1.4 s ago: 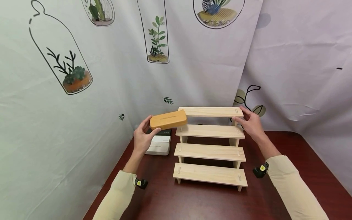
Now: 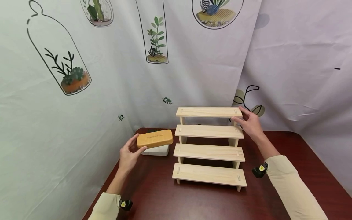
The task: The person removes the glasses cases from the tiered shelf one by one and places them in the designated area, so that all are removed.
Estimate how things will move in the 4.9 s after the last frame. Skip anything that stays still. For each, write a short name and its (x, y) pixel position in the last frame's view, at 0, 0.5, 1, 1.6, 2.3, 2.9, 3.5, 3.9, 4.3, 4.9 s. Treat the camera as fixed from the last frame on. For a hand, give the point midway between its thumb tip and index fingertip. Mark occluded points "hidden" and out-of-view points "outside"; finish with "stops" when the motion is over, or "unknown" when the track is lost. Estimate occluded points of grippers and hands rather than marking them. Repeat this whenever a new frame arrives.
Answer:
tan-yellow glasses case: (155, 138) (153, 145) (152, 151) (151, 155) (151, 159) stops
left hand: (139, 141) (137, 148) (137, 153) (136, 157) stops

